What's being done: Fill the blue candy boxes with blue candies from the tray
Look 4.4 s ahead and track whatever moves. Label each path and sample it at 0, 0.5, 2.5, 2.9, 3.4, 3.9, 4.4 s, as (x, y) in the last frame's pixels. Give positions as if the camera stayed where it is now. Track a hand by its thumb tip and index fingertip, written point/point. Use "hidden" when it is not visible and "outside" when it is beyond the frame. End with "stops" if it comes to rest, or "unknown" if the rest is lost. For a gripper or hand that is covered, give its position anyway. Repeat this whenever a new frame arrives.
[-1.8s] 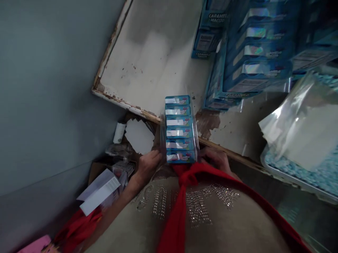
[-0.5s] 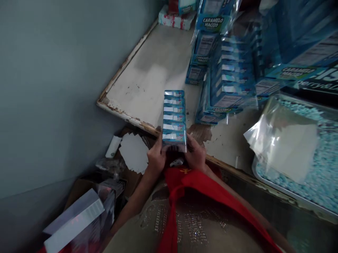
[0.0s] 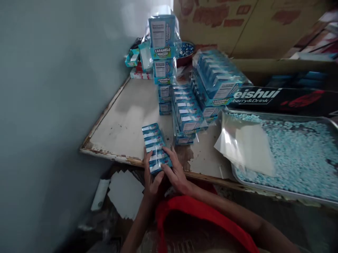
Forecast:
plastic-wrapped pack of blue candy boxes: (156, 148) (156, 134) (196, 81) stops
stack of clear plastic bags: (245, 143) (245, 143) hidden (153, 168) (111, 212) (134, 193) (134, 193)
right hand: (159, 165)/(160, 148) (173, 166)/(171, 134) (313, 168)/(325, 167) unknown

